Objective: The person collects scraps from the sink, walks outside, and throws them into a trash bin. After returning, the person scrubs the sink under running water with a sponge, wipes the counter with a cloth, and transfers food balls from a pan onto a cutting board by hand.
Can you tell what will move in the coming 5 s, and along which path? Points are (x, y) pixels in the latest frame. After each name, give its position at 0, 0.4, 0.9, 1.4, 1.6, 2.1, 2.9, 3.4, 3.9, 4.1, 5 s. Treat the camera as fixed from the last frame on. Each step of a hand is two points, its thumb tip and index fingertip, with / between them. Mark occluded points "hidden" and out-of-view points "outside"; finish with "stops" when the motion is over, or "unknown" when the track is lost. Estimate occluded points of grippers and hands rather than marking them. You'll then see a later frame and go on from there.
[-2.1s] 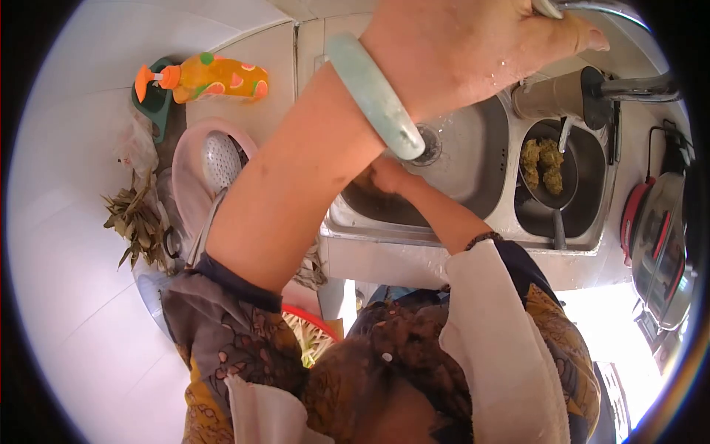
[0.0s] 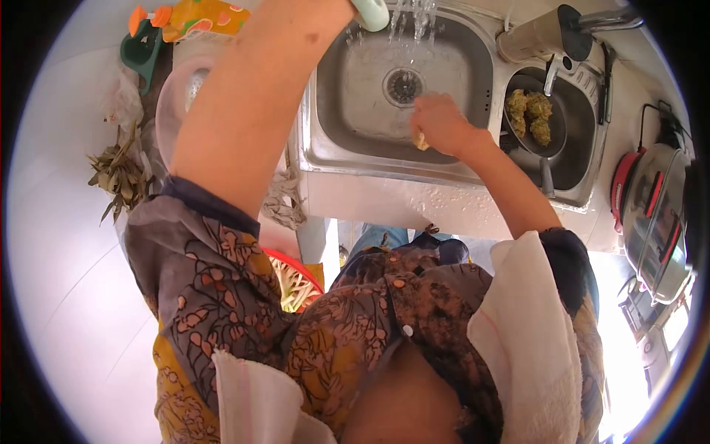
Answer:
brown scrubbing sponge: hidden (421, 100) (424, 47) (410, 90) (405, 108) (391, 151) (435, 83) (419, 57) stops

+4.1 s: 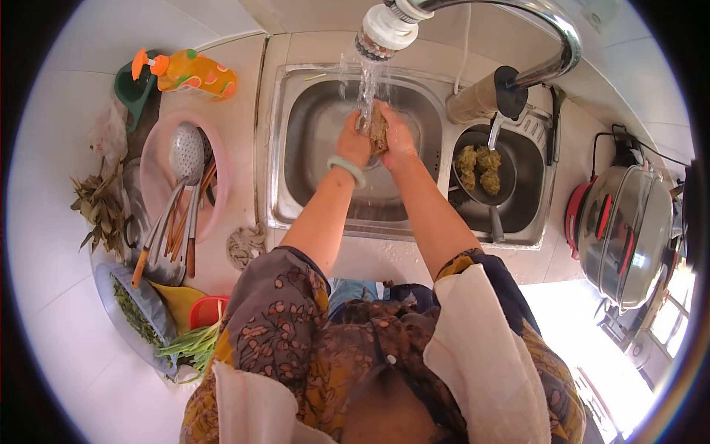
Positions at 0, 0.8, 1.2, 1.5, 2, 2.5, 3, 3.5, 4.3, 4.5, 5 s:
brown scrubbing sponge: (377, 131) (373, 130) (362, 113) (375, 127) (380, 152) (343, 139) (356, 167) (365, 186) (412, 190) (503, 158) (542, 123)
chrome faucet lever: (494, 132) (495, 130) (506, 124) stops
left hand: (367, 122)/(362, 115) (360, 108)/(371, 109) (339, 91)/(355, 92) (370, 111)/(369, 110) (377, 163)/(369, 137) (325, 163)/(324, 140) (309, 169)/(321, 137) (343, 189)/(323, 170) (344, 200)/(335, 185) (328, 208)/(317, 191) (257, 261)/(229, 255)
right hand: (387, 103)/(373, 105) (500, 146)/(493, 141) (525, 141)/(514, 136) (464, 170)/(450, 161) (382, 139)/(355, 141) (334, 131)/(336, 158) (310, 138)/(320, 147) (356, 193)/(367, 179) (419, 175)/(415, 160) (517, 147)/(517, 138) (544, 130)/(554, 126)

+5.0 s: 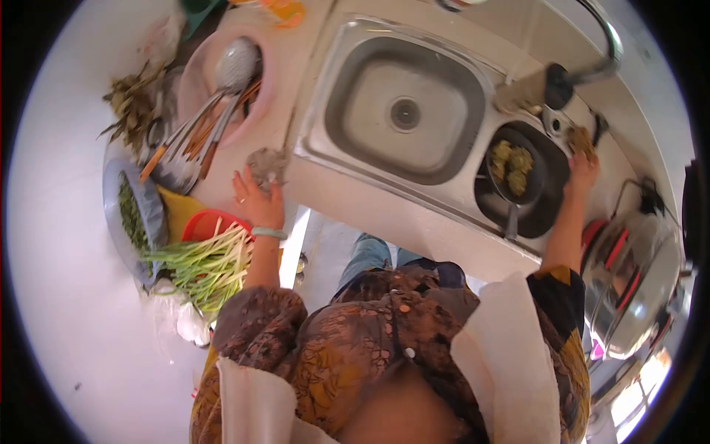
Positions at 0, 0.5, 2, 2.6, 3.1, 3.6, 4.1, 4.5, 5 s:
grey wiping cloth: (266, 166) (284, 164) (333, 30) (289, 136) (341, 163) (475, 42) outside (317, 39) (287, 160)
left hand: (272, 182)/(246, 168) (286, 177)/(277, 162) (335, 46)/(333, 29) (292, 155)/(289, 145) (331, 166)/(338, 139) (308, 183)/(315, 167) (292, 196)/(297, 179) (280, 192)/(287, 176) (255, 187)/(262, 176)
right hand: (580, 150)/(591, 151) (553, 170)/(551, 164) (514, 208)/(510, 201) (460, 190)/(454, 183) (342, 156)/(341, 139) (463, 43)/(482, 34) (346, 16)/outside (307, 64)/(308, 53) (282, 184)/(283, 167)

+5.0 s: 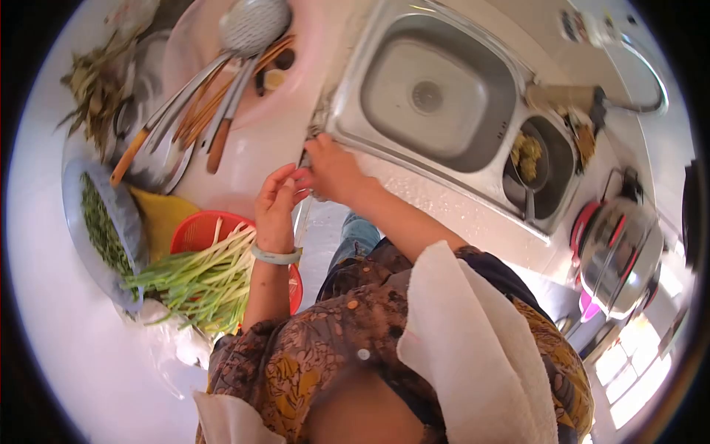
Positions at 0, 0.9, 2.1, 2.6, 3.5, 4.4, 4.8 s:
grey wiping cloth: (315, 144) (495, 234) (530, 252) (535, 286) (560, 271) (398, 184) (315, 209)
left hand: (289, 180)/(293, 166) (410, 216)/(414, 207) (456, 249)/(454, 242) (438, 239)/(439, 231) (419, 244)/(420, 235) (342, 247)/(344, 235) (290, 235)/(291, 220)
right hand: (310, 173)/(310, 152) (493, 242)/(509, 227) (532, 256)/(541, 247) (534, 287)/(542, 283) (556, 270)/(563, 266) (391, 212)/(398, 186) (323, 219)/(311, 201)

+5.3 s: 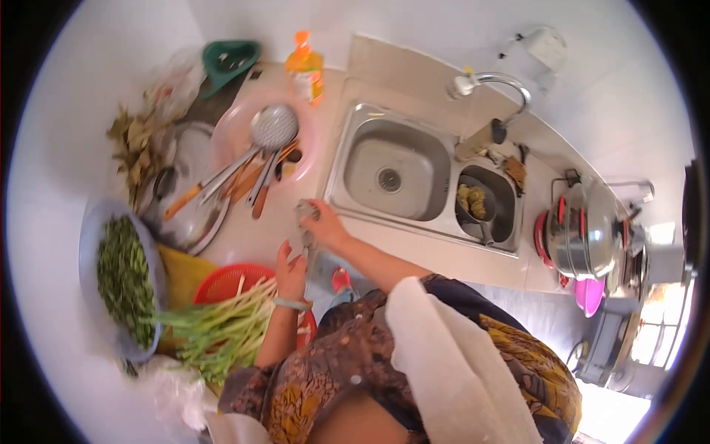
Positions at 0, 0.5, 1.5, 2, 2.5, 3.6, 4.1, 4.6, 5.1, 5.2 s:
grey wiping cloth: (306, 215) (291, 214) stops
left hand: (302, 256)/(286, 239) (296, 253)/(279, 235) (409, 208)/(418, 194) (429, 174)/(434, 149) (425, 155)/(428, 147) (419, 181)/(410, 158) (426, 195)/(425, 169) (418, 196)/(412, 177) (440, 285)/(437, 289) (429, 286)/(423, 291)
right hand: (302, 220)/(310, 201) (357, 235)/(355, 232) (475, 293)/(473, 291) (466, 236)/(461, 228) (446, 135)/(421, 140) (440, 163)/(435, 149) (441, 224)/(441, 221) (491, 225)/(496, 216) (479, 224)/(490, 224) (479, 223)/(491, 223)

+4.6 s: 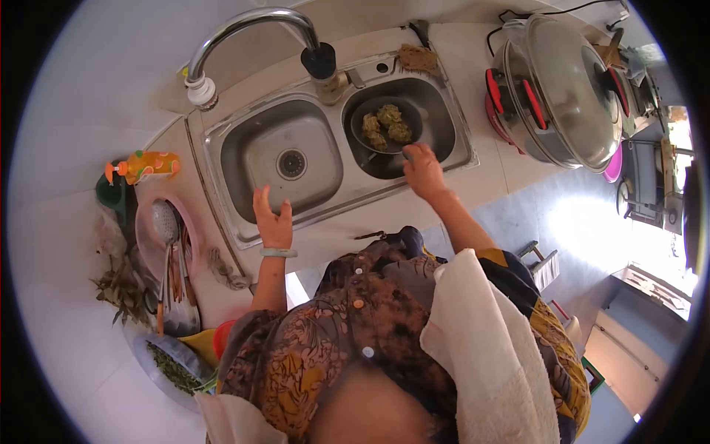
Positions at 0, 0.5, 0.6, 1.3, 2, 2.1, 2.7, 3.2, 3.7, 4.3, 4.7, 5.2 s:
small frying pan with food balls: (386, 127) (385, 127) (386, 126) (415, 142) (530, 232) (543, 237) (618, 226) (635, 209) (640, 172) (632, 141) (633, 133) (633, 134)
pale green colander of noodles: hidden hidden hidden (626, 116) (626, 116) (626, 116) (626, 116) (626, 116) (626, 116) (627, 119) (632, 123) (643, 136)
left hand: (285, 202)/(268, 188) (365, 272)/(372, 271) (360, 273)/(363, 274) (355, 249)/(362, 243) (527, 276)/(529, 279) (541, 276)/(542, 280) (610, 261)/(607, 264) (632, 229)/(629, 231) (645, 200)/(642, 198) (644, 173)/(642, 171) (646, 163)/(643, 161) (644, 157)/(643, 157)
right hand: (404, 163)/(407, 147) (400, 158)/(418, 146) (401, 156)/(420, 143) (435, 195)/(435, 182) (531, 286)/(534, 276) (544, 289)/(547, 279) (605, 264)/(616, 260) (632, 240)/(636, 234) (636, 214)/(633, 211) (636, 138)/(627, 139) (637, 141)/(634, 136) (647, 150)/(643, 146)

